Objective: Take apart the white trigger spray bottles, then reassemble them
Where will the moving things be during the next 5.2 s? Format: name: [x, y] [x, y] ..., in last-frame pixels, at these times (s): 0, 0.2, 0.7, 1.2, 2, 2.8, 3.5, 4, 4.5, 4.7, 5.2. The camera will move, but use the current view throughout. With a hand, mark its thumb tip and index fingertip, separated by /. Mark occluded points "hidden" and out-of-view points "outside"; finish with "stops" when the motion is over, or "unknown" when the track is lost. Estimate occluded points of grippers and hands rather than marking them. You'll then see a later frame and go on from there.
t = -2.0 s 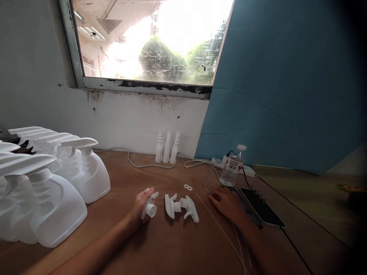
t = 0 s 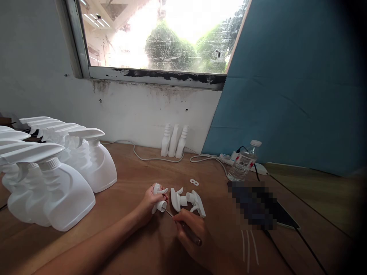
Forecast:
white trigger spray head: [159, 199] [158, 198] [158, 199] [158, 203] [159, 198] [162, 196] [167, 199] stops
small screwdriver: [182, 226] [179, 229] [181, 229] [186, 226] [179, 225] [207, 193] [208, 194] hidden hidden hidden [206, 191]
white plastic bottle body: [68, 199] [68, 199] [68, 199] [68, 199] [68, 199] [68, 199] [68, 199] [100, 199] [139, 199] [154, 199] [240, 147]
white trigger spray head: [39, 154] [39, 154] [39, 154] [39, 154] [39, 154] [39, 154] [39, 154] [108, 153] [178, 151] [201, 151] outside
small white ring gasket: hidden hidden hidden hidden [163, 202] [195, 178] stops
left hand: [167, 198]/[162, 191] [166, 197]/[160, 191] [163, 198]/[160, 191] [164, 200]/[163, 195] [165, 194]/[161, 191] [164, 198]/[159, 185] [118, 184]/[113, 171] unknown
right hand: [179, 225]/[174, 225] [176, 230]/[169, 233] [178, 229]/[173, 236] [185, 226]/[175, 234] [178, 229]/[171, 231] [201, 190]/[201, 188] [218, 202]/[202, 186] [215, 201]/[200, 186] [194, 182]/[186, 176] [186, 166]/[176, 160] [346, 127]/[322, 144]

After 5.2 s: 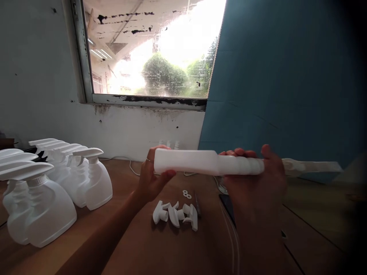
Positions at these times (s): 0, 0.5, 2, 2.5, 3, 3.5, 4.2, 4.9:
white plastic bottle body: [201, 162] [180, 161] [150, 155] [155, 154] [151, 156] stops
white trigger spray head: [304, 167] [258, 152] hidden hidden hidden [165, 210] [151, 196] [150, 199]
thin translucent dip tube: hidden hidden hidden hidden hidden [176, 252] [211, 230] [203, 228]
left hand: [174, 171]/[168, 153] [153, 150]/[158, 166] [152, 164]/[146, 164] [155, 165]/[151, 163] [152, 168]/[150, 165] [154, 199]/[161, 195] [148, 187]/[154, 191] [151, 191]/[148, 197]
right hand: [264, 147]/[253, 158] [213, 156]/[220, 156] unknown

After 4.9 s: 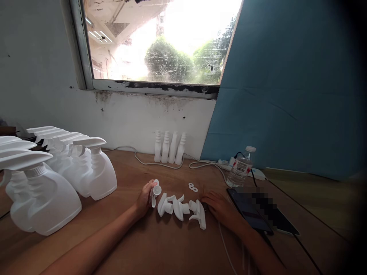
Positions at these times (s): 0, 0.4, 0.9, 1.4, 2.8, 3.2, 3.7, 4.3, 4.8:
small screwdriver: [208, 198] [210, 197] [182, 216] [182, 221] [184, 222] [179, 220] [180, 220] [180, 220] [177, 221]
white trigger spray head: [156, 192] [159, 194] [161, 196] [161, 197] stops
right hand: [212, 203]/[201, 203] [204, 198]/[203, 193] [183, 219]/[175, 211] [181, 226]/[173, 219] [185, 224]/[175, 217] [181, 225]/[170, 216] [180, 226]/[169, 222] [182, 230]/[173, 230] [180, 231]/[171, 231]

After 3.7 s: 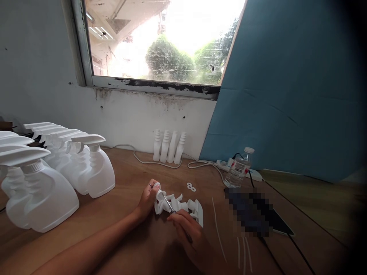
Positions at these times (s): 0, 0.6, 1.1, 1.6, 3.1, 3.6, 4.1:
small screwdriver: [178, 218] [177, 219] [175, 220] [176, 219] [184, 212] [182, 212] [212, 196]
white trigger spray head: [159, 196] [160, 197] [160, 198] [160, 200] [159, 206] [159, 204] [152, 184]
small white ring gasket: hidden hidden hidden hidden [161, 205] [161, 203] [196, 187]
left hand: [159, 184]/[157, 190] [160, 185]/[158, 191] [160, 185]/[157, 192] [163, 187]/[159, 194] [167, 192]/[164, 199] [165, 190]/[162, 197] [155, 181]/[153, 181]
right hand: [177, 225]/[166, 221] [180, 228]/[171, 229] [178, 230]/[168, 229] [181, 230]/[173, 233] [192, 215]/[186, 222] [190, 212]/[184, 217] [213, 193]/[209, 194]

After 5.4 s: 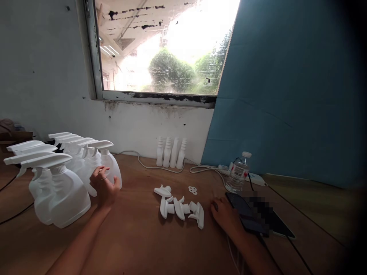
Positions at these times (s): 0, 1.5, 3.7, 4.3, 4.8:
white plastic bottle body: [110, 171] [197, 171] [154, 152] stops
white trigger spray head: [102, 145] [227, 142] hidden [169, 203] [160, 200]
thin translucent dip tube: hidden hidden hidden [203, 253] [232, 233]
left hand: [115, 176]/[109, 168] [192, 187]/[191, 169] [155, 158]/[151, 154] [173, 205]/[173, 207] [157, 191]/[164, 205]
right hand: [215, 204]/[212, 203] [213, 145]/[206, 151] unknown

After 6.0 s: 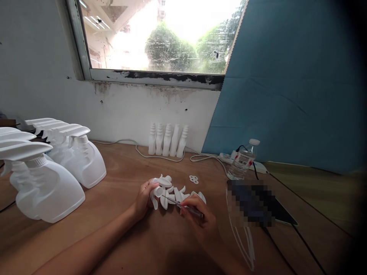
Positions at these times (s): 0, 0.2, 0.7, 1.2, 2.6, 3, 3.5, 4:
small screwdriver: [185, 207] [184, 208] [181, 214] [178, 216] [178, 222] [185, 215] [182, 205] [188, 197]
white trigger spray head: [157, 192] [156, 193] [159, 192] [159, 195] [159, 198] [158, 200] [157, 199] [157, 190]
small white ring gasket: hidden hidden hidden hidden [160, 196] [160, 199] [159, 197] [168, 185]
left hand: [159, 183]/[156, 189] [159, 184]/[156, 190] [166, 188]/[164, 190] [160, 184]/[158, 195] [161, 187]/[158, 198] [163, 189]/[159, 200] [162, 187]/[159, 198] [160, 181]/[159, 190]
right hand: [185, 210]/[182, 209] [185, 211]/[182, 212] [182, 216]/[174, 211] [178, 222]/[167, 220] [179, 229]/[175, 236] [188, 219]/[186, 231] [190, 209]/[187, 216] [195, 198]/[189, 200]

